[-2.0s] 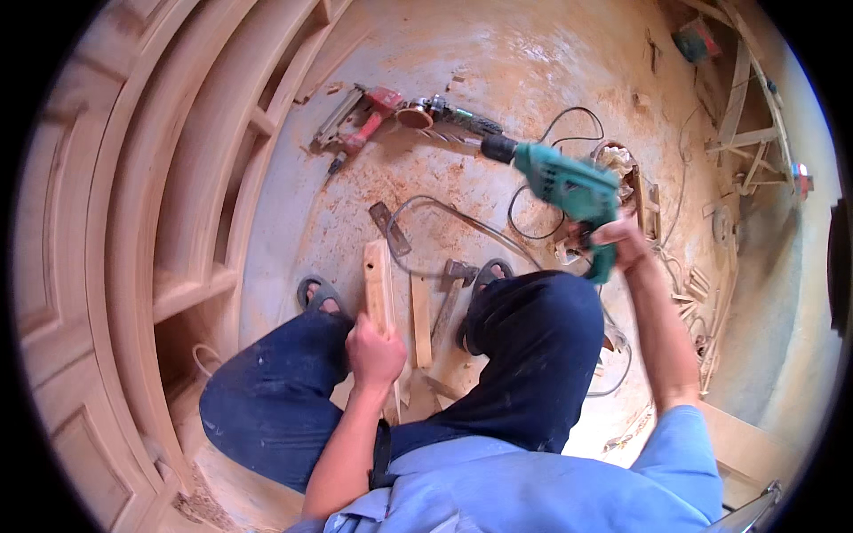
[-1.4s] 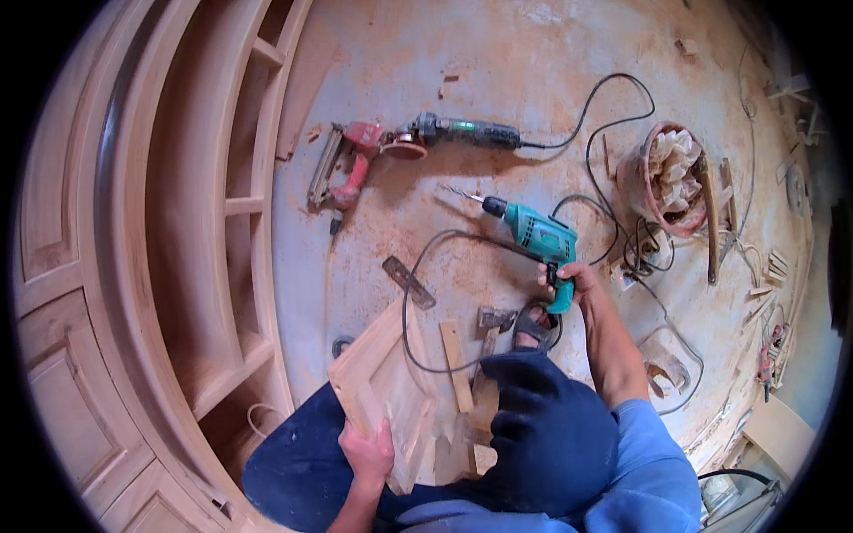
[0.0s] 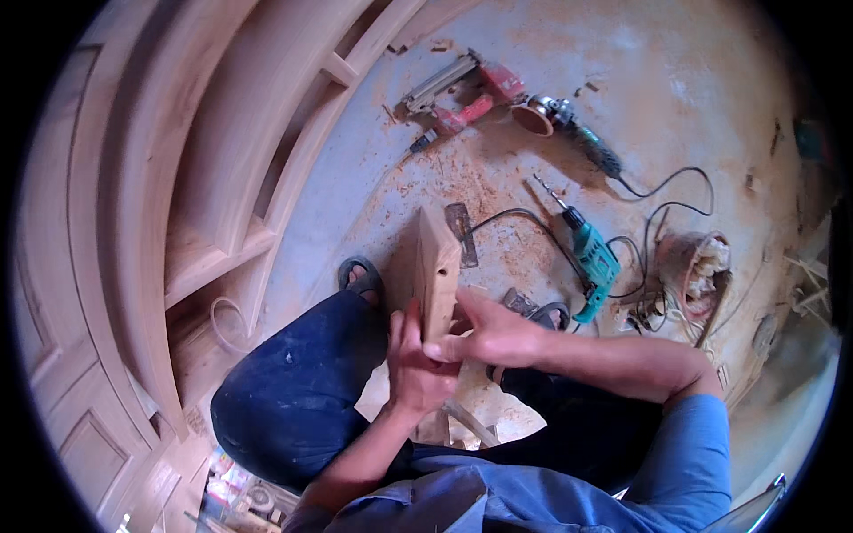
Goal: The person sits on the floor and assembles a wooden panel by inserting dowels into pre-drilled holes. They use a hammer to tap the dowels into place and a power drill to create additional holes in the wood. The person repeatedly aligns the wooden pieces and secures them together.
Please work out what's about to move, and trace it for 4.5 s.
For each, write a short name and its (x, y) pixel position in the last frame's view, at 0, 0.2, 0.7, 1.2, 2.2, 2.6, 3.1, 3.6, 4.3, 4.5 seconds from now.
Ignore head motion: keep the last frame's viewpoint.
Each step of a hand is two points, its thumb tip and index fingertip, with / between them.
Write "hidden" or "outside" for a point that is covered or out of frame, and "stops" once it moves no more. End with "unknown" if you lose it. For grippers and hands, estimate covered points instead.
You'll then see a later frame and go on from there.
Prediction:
wooden cabinet door panel: (436, 286) (450, 332) (444, 359) (378, 354) (411, 351) (414, 371) (413, 336) (410, 333) stops
flat wooden template strip with a hole: hidden hidden hidden (458, 336) (414, 406) (408, 384) (398, 346) (397, 340) stops
left hand: (452, 348)/(421, 302) (442, 348)/(406, 302) (373, 428)/(378, 377) (377, 371)/(363, 351) (389, 327)/(418, 324) (434, 348)/(409, 313) (418, 345)/(400, 335) stops
right hand: (429, 338)/(437, 294) (474, 346)/(475, 328) (569, 281)/(557, 274) (459, 343)/(468, 342) (420, 398)/(435, 397) (421, 384)/(426, 372) (408, 392)/(413, 378) (406, 391)/(410, 376) (411, 396)/(411, 375) (440, 334)/(448, 293)

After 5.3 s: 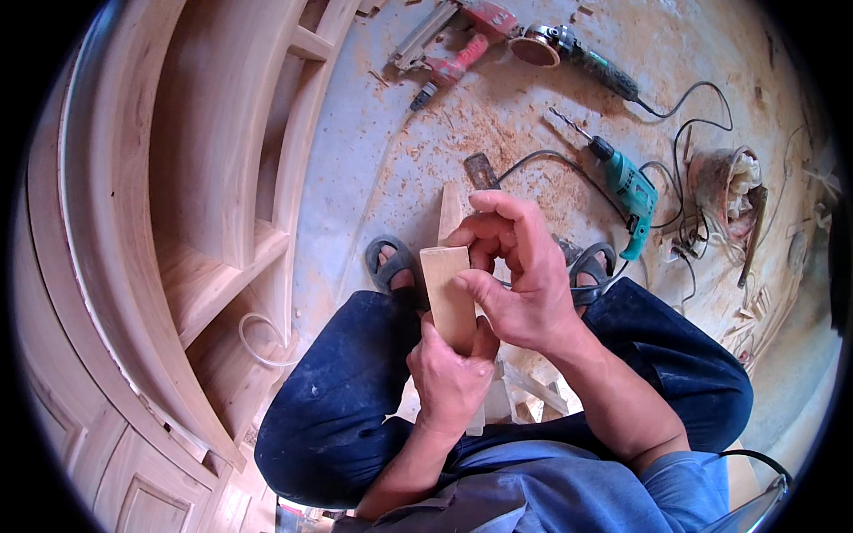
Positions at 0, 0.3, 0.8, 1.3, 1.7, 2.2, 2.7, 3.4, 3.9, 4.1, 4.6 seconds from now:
green power drill: (629, 185) (629, 185) (629, 185) (629, 185) (626, 179) (626, 174) (817, 220) (743, 468) (702, 477) (709, 465) (708, 423)
flat wooden template strip with a hole: (453, 313) (451, 312) (445, 312) (442, 305) (446, 307) (451, 303) (460, 273) (474, 271) (477, 266) stops
left hand: (493, 322)/(455, 312) (489, 323)/(451, 309) (480, 317)/(449, 308) (475, 320)/(445, 311) (475, 310)/(446, 308) (480, 309)/(451, 310) (479, 287)/(451, 286) (492, 291)/(465, 289) stops
right hand: (459, 278)/(474, 200) (458, 280)/(471, 193) (486, 278)/(505, 227) (468, 337)/(488, 275) (651, 206)/(657, 206) (637, 217)/(635, 221) (773, 357)/(783, 307) unknown

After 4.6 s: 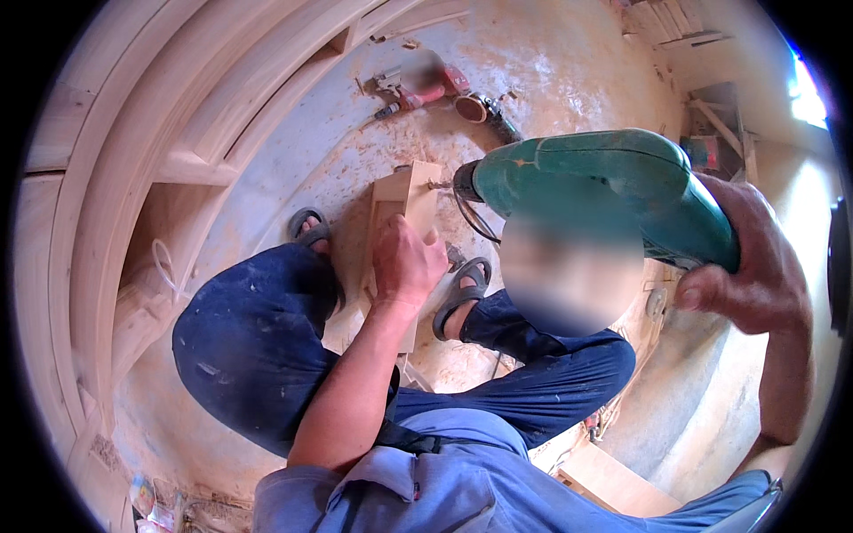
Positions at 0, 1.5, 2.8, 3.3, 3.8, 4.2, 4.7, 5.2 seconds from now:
green power drill: (600, 187) (590, 170) (609, 233) (606, 227) (607, 214) (601, 191) (595, 187) (577, 181)
left hand: (431, 231)/(407, 229) (431, 230)/(407, 230) (415, 257)/(397, 241) (420, 259)/(404, 237) (427, 260)/(412, 238) (423, 259)/(406, 238) (417, 260)/(403, 241) (410, 264)/(390, 237)
right hand: (669, 312)/(672, 191) (701, 219)/(671, 138) (679, 306)/(679, 239) (681, 299)/(678, 219) (696, 266)/(692, 180) (697, 237)/(680, 153) (691, 224)/(667, 145) (681, 211)/(647, 140)

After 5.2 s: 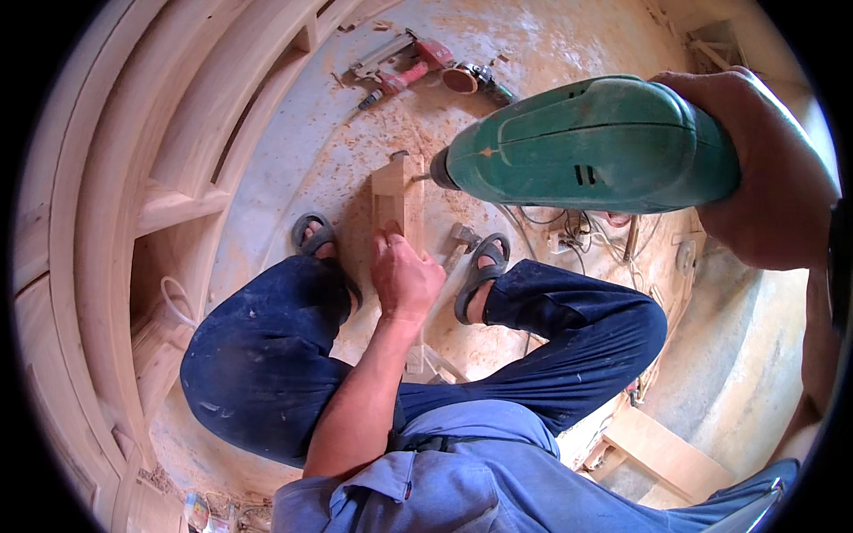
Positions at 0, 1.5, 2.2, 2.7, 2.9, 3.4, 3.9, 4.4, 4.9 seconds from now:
green power drill: (586, 149) (589, 151) (579, 161) (568, 150) (583, 149) (710, 99) (616, 175) (552, 192) (542, 189)
wooden cabinet door panel: (399, 229) (406, 226) (405, 224) (399, 224) (411, 224) (407, 224) (394, 239) (384, 236) (381, 240)
left hand: (421, 255)/(396, 231) (426, 253)/(404, 227) (423, 254)/(402, 231) (417, 255)/(395, 231) (427, 253)/(410, 234) (418, 247)/(403, 239) (406, 248)/(389, 244) (383, 261)/(364, 246) (390, 267)/(370, 248)
right hand: (711, 180)/(661, 94) (737, 180)/(694, 94) (744, 183)/(707, 96) (738, 179)/(697, 89) (747, 180)/(711, 94) (778, 204)/(765, 127) (607, 202)/(598, 187) (539, 220)/(533, 203) (485, 190)/(491, 167)

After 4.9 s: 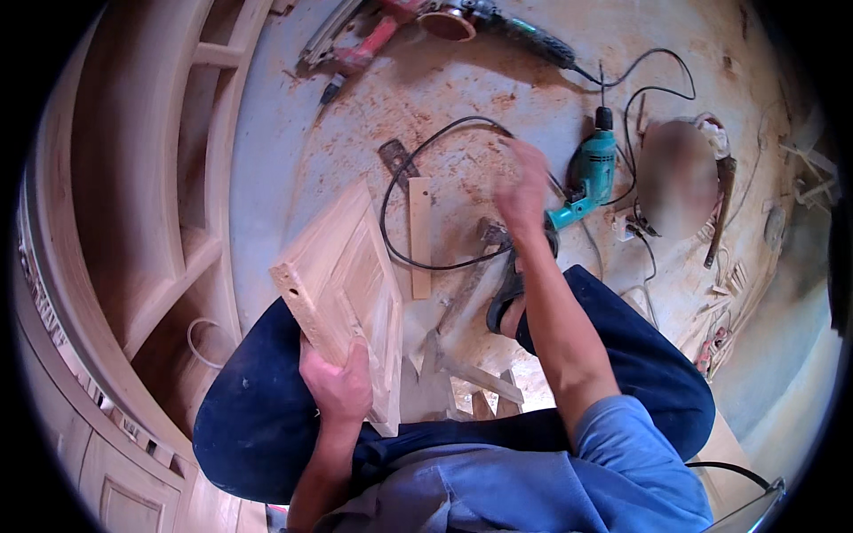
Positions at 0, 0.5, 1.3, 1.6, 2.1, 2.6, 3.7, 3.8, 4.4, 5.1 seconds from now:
wooden cabinet door panel: (344, 304) (330, 283) (329, 265) (327, 261) (321, 248) (327, 271) (453, 227) (452, 221) (425, 220) (430, 216)
small wooden dowels: outside outside outside outside (407, 2) (318, 39) hidden hidden hidden hidden
left hand: (356, 338)/(334, 316) (342, 326)/(314, 301) (349, 344)/(334, 325) (346, 342)/(328, 316) (334, 321)/(324, 309) (352, 333)/(309, 307) (417, 304)/(395, 295) (412, 301)/(391, 292) (389, 286)/(368, 268) (394, 293)/(377, 282)
right hand: (505, 175)/(508, 143) (491, 215)/(488, 211) outside outside outside (351, 57)/(345, 55) (603, 318)/(602, 315) (603, 316)/(602, 312) (595, 302)/(595, 295) (602, 322)/(604, 317)

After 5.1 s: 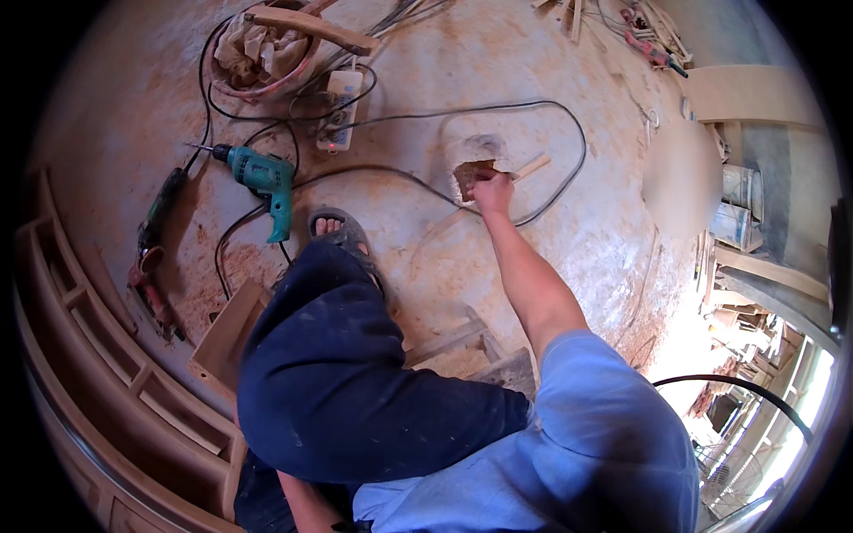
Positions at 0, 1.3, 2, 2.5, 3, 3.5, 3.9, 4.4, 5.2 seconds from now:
wooden cabinet door panel: (229, 340) (261, 375) (251, 373) stops
left hand: (256, 389)/(253, 390) (264, 383)/(264, 384) (259, 380)/(249, 368) stops
right hand: (479, 181)/(476, 174) (449, 148)/(397, 74) (244, 360)/(193, 361) (250, 363)/(199, 364) (236, 364)/(202, 357) (240, 374)/(189, 370) (241, 364)/(209, 361) (198, 376)/(190, 370) (203, 368)/(196, 375)

